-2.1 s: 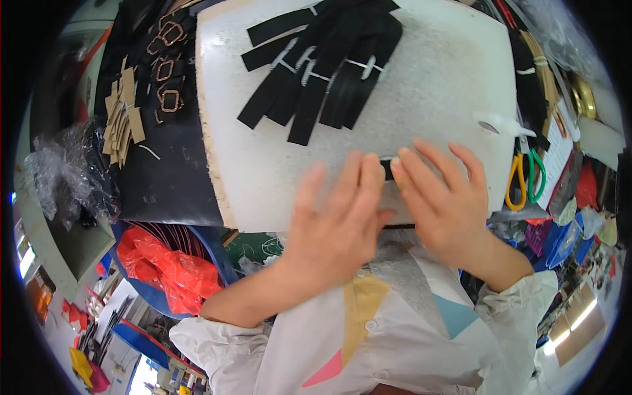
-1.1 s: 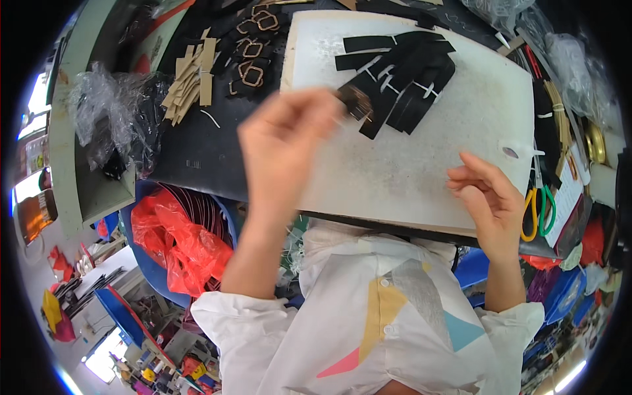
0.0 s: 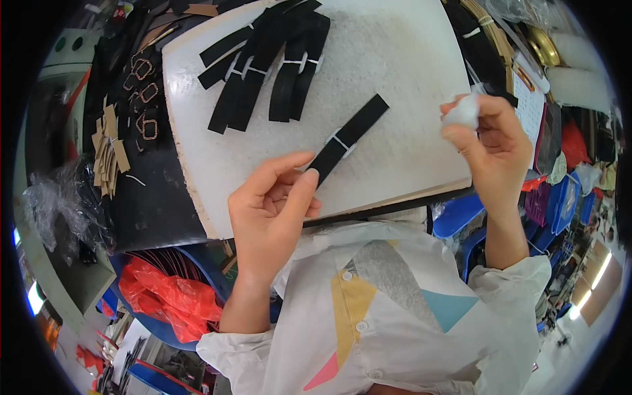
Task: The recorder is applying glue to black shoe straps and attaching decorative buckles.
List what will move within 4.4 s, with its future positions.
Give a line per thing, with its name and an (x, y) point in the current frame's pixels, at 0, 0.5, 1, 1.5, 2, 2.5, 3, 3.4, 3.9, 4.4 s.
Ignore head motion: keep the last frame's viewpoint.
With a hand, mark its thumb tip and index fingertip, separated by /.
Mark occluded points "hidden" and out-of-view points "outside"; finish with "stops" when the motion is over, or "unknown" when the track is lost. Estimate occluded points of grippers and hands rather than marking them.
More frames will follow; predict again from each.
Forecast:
small white glue bottle: (461, 114) (362, 134) (357, 148) (382, 120) (450, 78) (383, 137) (383, 137) (453, 81) (444, 80) (444, 80)
black strap with decorative buckle: (341, 143) (342, 141) (341, 141) (342, 142) (341, 152) (341, 151) (343, 150) (343, 151) (338, 158) (338, 154)
left hand: (313, 178)/(311, 160) (314, 178)/(310, 162) (314, 178)/(311, 159) (313, 178)/(310, 159) (309, 188)/(305, 166) (307, 186)/(303, 165) (310, 187)/(306, 166) (308, 189)/(304, 167) (298, 183)/(301, 166) (319, 182)/(325, 157)
right hand: (442, 126)/(451, 101) (399, 163)/(375, 125) (399, 178)/(377, 137) (422, 151)/(397, 114) (439, 87)/(446, 73) (417, 157)/(396, 128) (413, 162)/(398, 130) (439, 93)/(444, 69) (386, 152)/(390, 126) (375, 177)/(359, 147)

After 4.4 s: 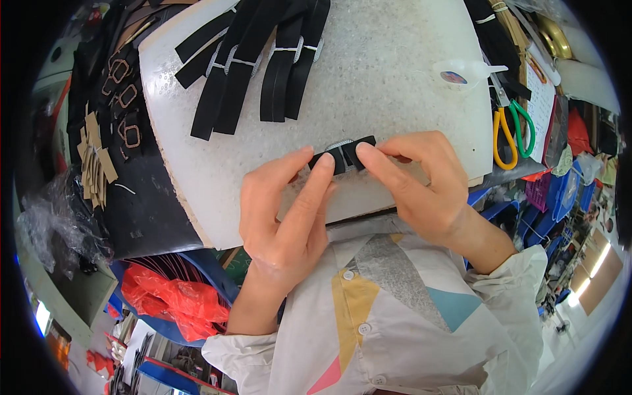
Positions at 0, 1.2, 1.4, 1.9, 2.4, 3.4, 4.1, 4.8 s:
black strap with decorative buckle: (343, 156) (342, 156) (343, 156) (345, 161) (350, 149) (331, 195) (127, 122) (122, 129)
left hand: (320, 184)/(327, 160) (320, 185)/(330, 160) (355, 207)/(320, 171) (368, 216)/(317, 175) (325, 170)/(322, 150) (310, 203)/(307, 173) (109, 141)/(114, 127) (284, 103)/(260, 96)
right hand: (383, 177)/(366, 148) (377, 185)/(361, 153) (380, 180)/(362, 158) (377, 191)/(372, 171) (390, 161)/(365, 131) (336, 221)/(318, 176) (374, 167)/(377, 122) (438, 76)/(442, 47)

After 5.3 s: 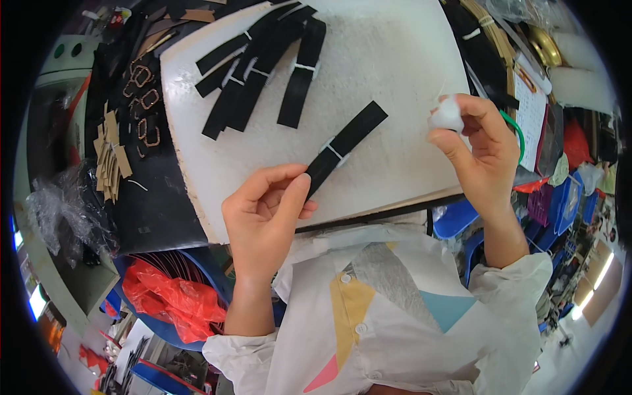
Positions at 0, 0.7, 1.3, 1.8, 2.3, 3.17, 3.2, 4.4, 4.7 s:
small white glue bottle: (446, 116) (353, 149) (343, 160) (376, 138) (440, 82) stops
black strap with decorative buckle: (335, 152) (336, 154) (333, 153) (335, 154) (332, 157) (326, 162) (327, 161) stops
left hand: (304, 180)/(301, 168) (309, 191)/(305, 171) (312, 191)/(307, 170) (311, 190)/(308, 171) (305, 199)/(301, 179) (311, 187)/(317, 165) (312, 188)/(318, 165) (343, 211)/(311, 178) (347, 208)/(323, 178)
right hand: (431, 135)/(439, 98) (393, 179)/(368, 143) (396, 190)/(365, 149) (417, 161)/(396, 129) (434, 82)/(450, 59) (370, 186)/(347, 156) (371, 186)/(346, 156) (353, 187)/(347, 165) (360, 183)/(352, 162)

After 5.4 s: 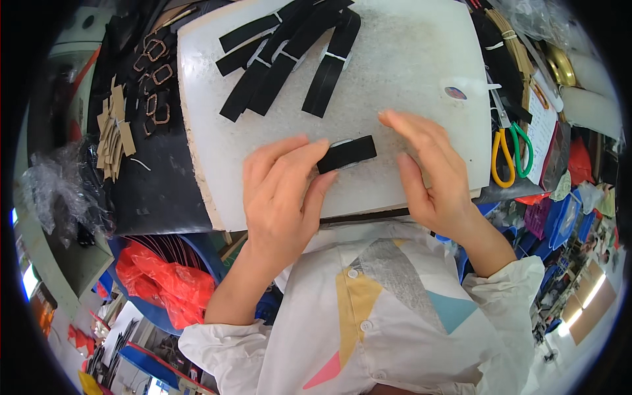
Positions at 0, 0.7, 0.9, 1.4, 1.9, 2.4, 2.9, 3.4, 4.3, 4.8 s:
small white glue bottle: (464, 90) (464, 90) (464, 90) (464, 90) (468, 94) (474, 120) (401, 118) (398, 119) (466, 94) (389, 144)
black strap with decorative buckle: (346, 153) (332, 145) (359, 170) (346, 177) (159, 105) stops
black strap with decorative buckle: (335, 56) (335, 56) (335, 56) (335, 56) (335, 56) (361, 114) (360, 129) (360, 128) (355, 142) (354, 146)
left hand: (325, 175)/(324, 149) (301, 183)/(289, 152) (325, 191)/(317, 156) (313, 183)/(318, 160) (163, 106)/(155, 104) (333, 153)/(329, 126) (322, 163)/(323, 142) (322, 167)/(326, 147) (322, 184)/(316, 156) (325, 184)/(322, 157)
right hand: (412, 155)/(389, 122) (396, 154)/(398, 111) (382, 182)/(371, 148) (368, 177)/(349, 151) (469, 107)/(496, 84) (451, 135)/(461, 106) (436, 134)/(416, 108) (434, 153)/(415, 112) (449, 104)/(458, 81) (419, 174)/(402, 139)

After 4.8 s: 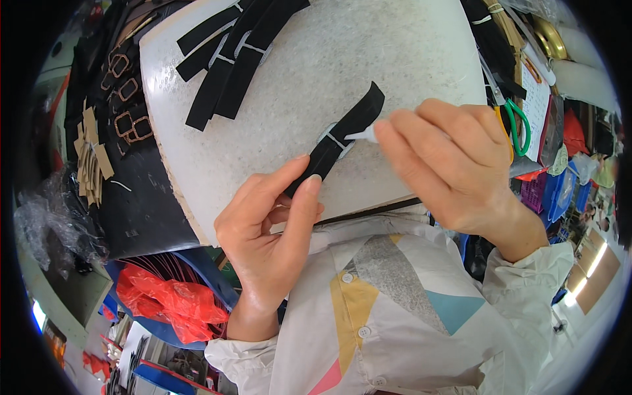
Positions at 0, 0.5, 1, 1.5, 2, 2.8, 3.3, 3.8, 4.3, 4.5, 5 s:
small white glue bottle: (375, 133) (382, 121) (366, 137) (464, 71) (457, 74) stops
black strap with decorative buckle: (336, 140) (336, 140) (330, 147) (325, 154) (319, 160) (321, 160) (320, 159) (319, 158) (324, 155) (323, 157) (329, 158)
right hand: (414, 163)/(390, 125) (416, 161)/(393, 118) (410, 167)/(382, 128) (444, 84)/(453, 58) (381, 129)/(367, 107) (367, 185)/(344, 151) (363, 191)/(337, 153) (357, 187)/(342, 154) (357, 187)/(342, 163) (359, 187)/(344, 160) (366, 192)/(345, 162)

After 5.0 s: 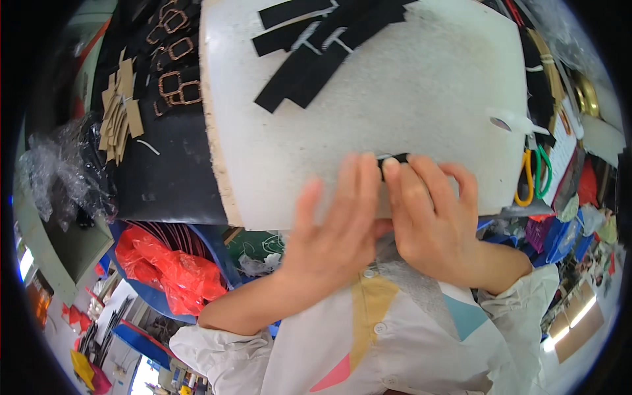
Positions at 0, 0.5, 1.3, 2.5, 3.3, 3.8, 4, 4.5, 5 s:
small white glue bottle: (512, 122) (512, 122) (512, 122) (413, 168) (428, 157) (487, 144) (516, 121) (509, 121) (509, 121)
black strap with decorative buckle: (384, 166) (378, 174) (161, 156) (172, 149) stops
black strap with decorative buckle: (343, 44) (343, 44) (343, 44) (388, 152) (391, 154) (391, 159) (389, 166) stops
left hand: (377, 210)/(367, 175) (327, 162)/(347, 147) (179, 140)/(164, 133) (360, 183)/(354, 162) (361, 182)/(357, 164) (361, 182)/(356, 165) (353, 191)/(349, 170) (345, 188)/(350, 173) (356, 190)/(374, 170)
right hand: (407, 204)/(396, 173) (418, 171)/(400, 149) (502, 145)/(529, 135) (442, 197)/(428, 161) (453, 195)/(443, 152) (482, 155)/(491, 133) (495, 127)/(506, 103) (430, 159)/(444, 135) (417, 194)/(409, 165)

